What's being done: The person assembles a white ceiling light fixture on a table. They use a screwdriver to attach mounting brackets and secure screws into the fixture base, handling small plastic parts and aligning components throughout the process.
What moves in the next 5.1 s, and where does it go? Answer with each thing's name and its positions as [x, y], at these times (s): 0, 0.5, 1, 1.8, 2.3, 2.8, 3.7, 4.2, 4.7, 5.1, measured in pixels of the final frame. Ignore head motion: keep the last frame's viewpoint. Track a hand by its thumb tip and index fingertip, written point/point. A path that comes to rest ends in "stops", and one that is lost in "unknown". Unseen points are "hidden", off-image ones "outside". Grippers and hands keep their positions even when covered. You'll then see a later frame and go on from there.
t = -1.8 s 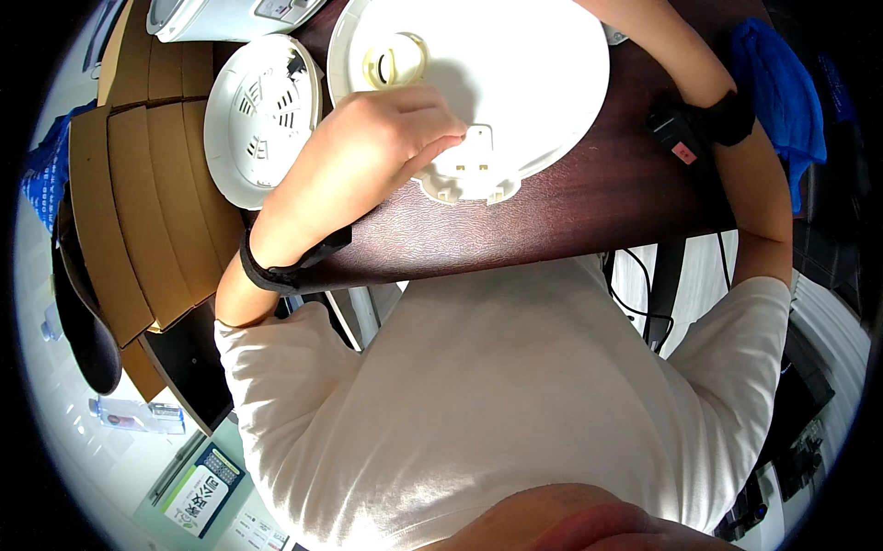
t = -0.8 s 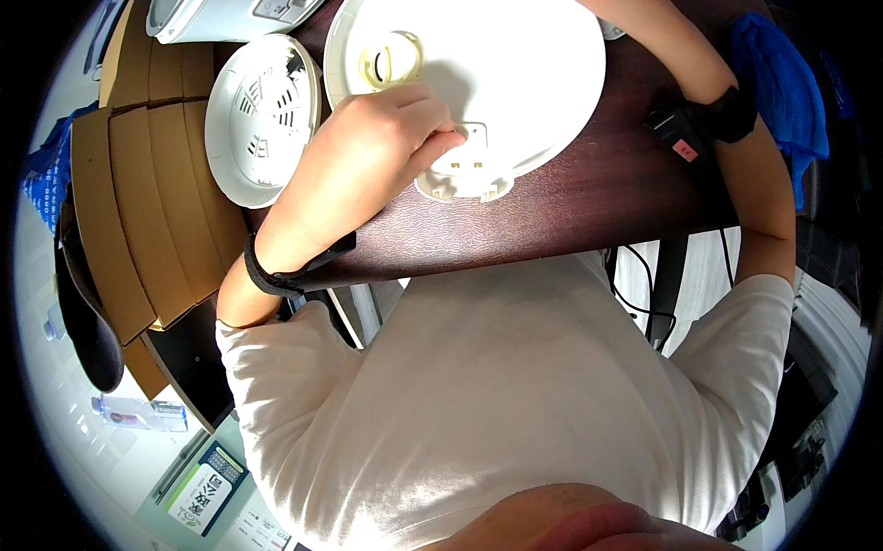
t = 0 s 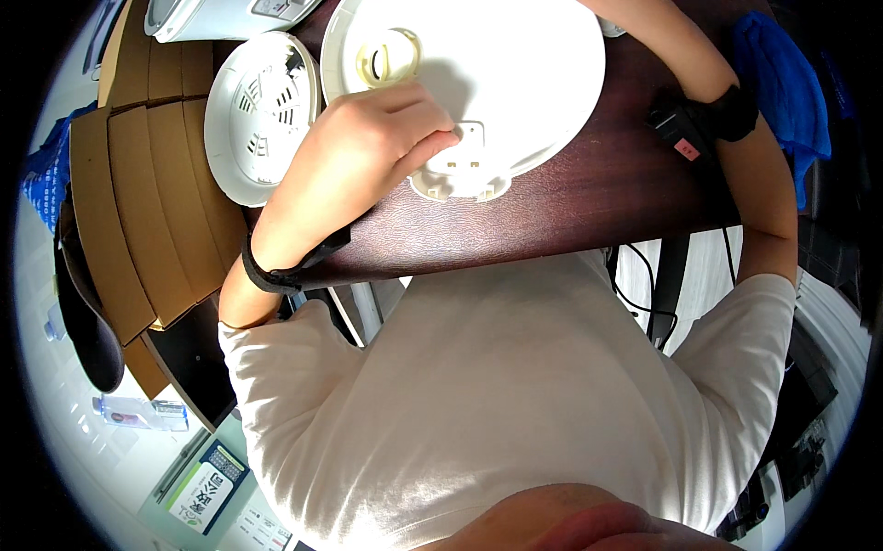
gray-handled screwdriver: hidden hidden hidden hidden hidden [659, 19] [581, 113] [582, 130] stops
small silver screw: hidden hidden hidden [468, 130] [420, 128] [420, 128] [434, 133] [440, 133] stops
left hand: [442, 139]/[431, 129] [439, 142]/[441, 124] [439, 139]/[429, 127] [457, 142]/[422, 133] [346, 55]/[335, 25] [362, 31]/[345, 2] [372, 21]/[356, 26] [367, 17]/[357, 21] unknown
right hand: outside outside outside outside outside [671, 60]/[680, 37] [623, 148]/[628, 93] [616, 165]/[628, 120] [616, 168]/[628, 126] [616, 167]/[630, 129]

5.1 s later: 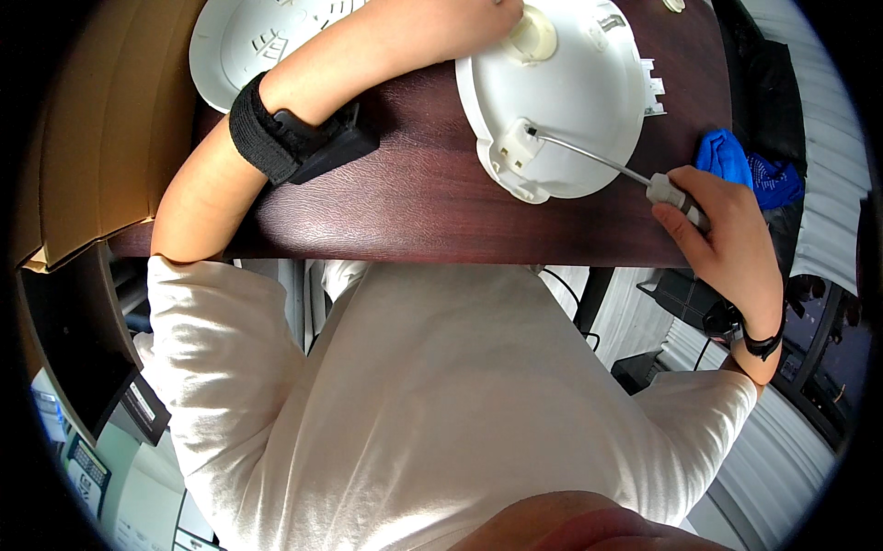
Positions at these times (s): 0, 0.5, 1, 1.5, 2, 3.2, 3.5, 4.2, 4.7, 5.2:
gray-handled screwdriver: [636, 176] [637, 177] [638, 191] [657, 195] [694, 183] [703, 146] [705, 145] [705, 145] [696, 138] [671, 158]
small silver screw: [530, 131] [531, 133] [533, 134] [559, 157] [559, 157] [580, 54] [576, 50] [585, 53] [591, 31] [543, 94]
left hand: outside outside [534, 11]/outside [533, 11]/outside [526, 11]/outside [570, 71]/[559, 54] [569, 59]/[570, 53] [577, 54]/[575, 55] [581, 36]/[588, 36] [517, 10]/outside
right hand: [659, 210]/[669, 189] [662, 211]/[672, 190] [660, 221]/[686, 228] [699, 234]/[706, 204] [730, 209]/[734, 193] [750, 210]/[750, 176] [751, 213]/[751, 176] [753, 210]/[756, 176] [737, 211]/[740, 185] [723, 209]/[724, 180]

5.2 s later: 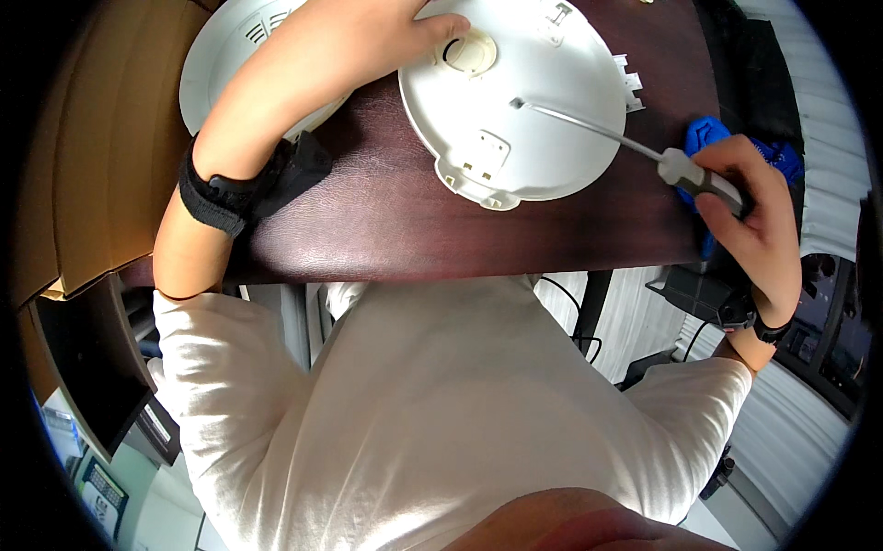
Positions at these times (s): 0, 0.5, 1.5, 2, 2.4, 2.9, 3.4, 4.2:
large round white plastic base: [513, 95] [512, 93] [521, 100] [484, 88] [466, 75] [478, 80] stops
gray-handled screwdriver: [646, 152] [605, 151] [612, 176] [607, 228] [635, 189] [613, 171] [600, 164] [615, 180]
small silver screw: [516, 103] [487, 133] [499, 144] [515, 125] [528, 110] [497, 73] [502, 72] [526, 92]
left hand: [473, 27]/outside [472, 31]/outside [478, 37]/[453, 6] [423, 41]/[411, 29] [419, 65]/[379, 38] [482, 106]/[477, 60] [496, 80]/[492, 69] [519, 96]/[513, 100]
right hand: [706, 196]/[702, 167] [663, 183]/[660, 154] [674, 213]/[667, 182] [642, 257]/[651, 229] [661, 219]/[664, 199] [645, 207]/[630, 191] [630, 206]/[621, 189] [619, 210]/[632, 192]

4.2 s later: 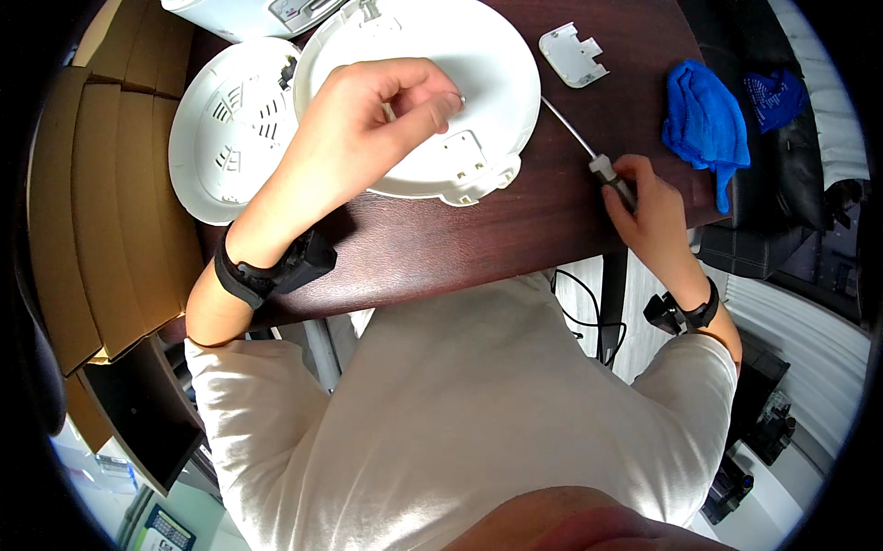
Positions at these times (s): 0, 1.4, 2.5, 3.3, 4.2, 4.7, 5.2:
large round white plastic base: [418, 99] [421, 97] [436, 99] hidden [443, 100] stops
gray-handled screwdriver: [595, 158] hidden hidden [593, 198] stops
small silver screw: [462, 99] [457, 134] [466, 141] [484, 140] [485, 139] [486, 137] hidden
left hand: [448, 108]/[448, 112] [364, 31]/[345, 15] [316, 32]/[319, 44] unknown
right hand: [610, 188]/[619, 165] [468, 139]/[468, 131] [476, 147]/[492, 137] [499, 142]/[492, 132] [509, 143]/[498, 132] [501, 144]/[506, 134] [493, 143]/[509, 132]

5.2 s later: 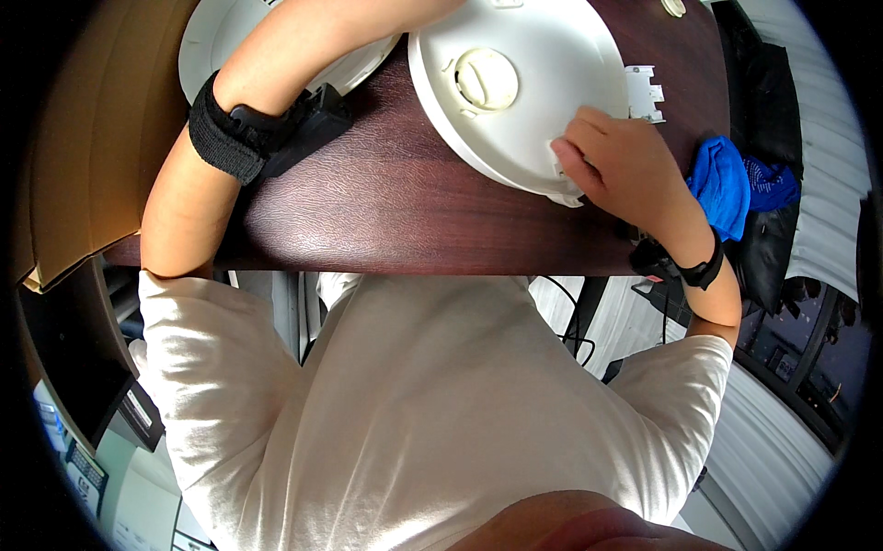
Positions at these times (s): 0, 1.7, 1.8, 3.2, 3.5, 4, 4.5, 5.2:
right hand: [556, 149]/[574, 145] [571, 156]/[571, 142] [569, 157]/[567, 143] [570, 158]/[566, 148] [564, 162]/[562, 154] [609, 119]/[620, 125] [637, 74]/[644, 69] [648, 77]/[634, 79]

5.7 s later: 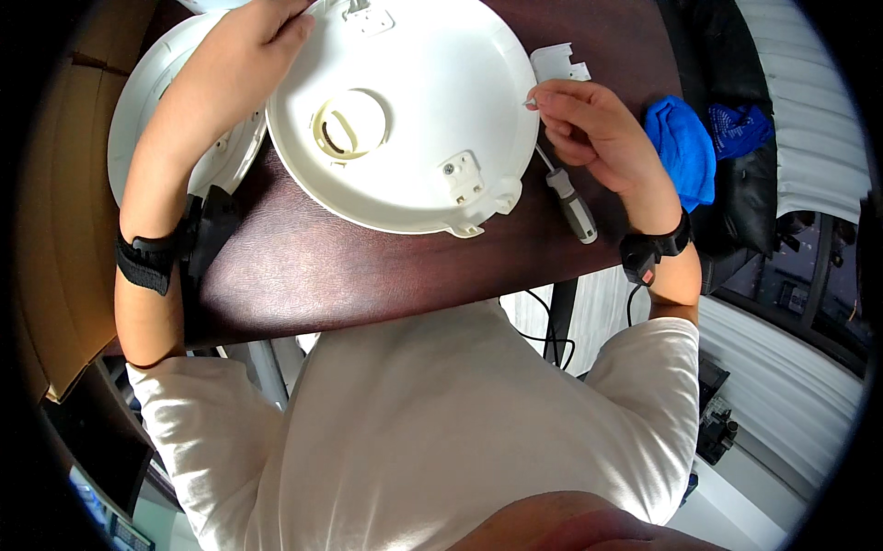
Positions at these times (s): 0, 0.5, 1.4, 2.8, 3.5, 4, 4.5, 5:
small silver screw: [528, 103] [578, 121] [561, 139] [561, 139] [561, 139] [561, 139] [561, 139] hidden
small silver screw: hidden hidden hidden hidden hidden [563, 104] [582, 94] [463, 164]
left hand: [299, 23]/[289, 12] [306, 26]/[305, 8] [293, 31]/[285, 5] [298, 29]/[285, 10] [295, 36]/[278, 13] [294, 32]/[287, 2] [302, 36]/[290, 10] [333, 37]/[322, 27]
right hand: [542, 95]/[517, 105] [585, 117]/[574, 119] [576, 143]/[574, 129] [574, 148]/[573, 133] [574, 112]/[572, 96] [571, 107]/[568, 98] [591, 93]/[568, 93] [471, 157]/[470, 164]

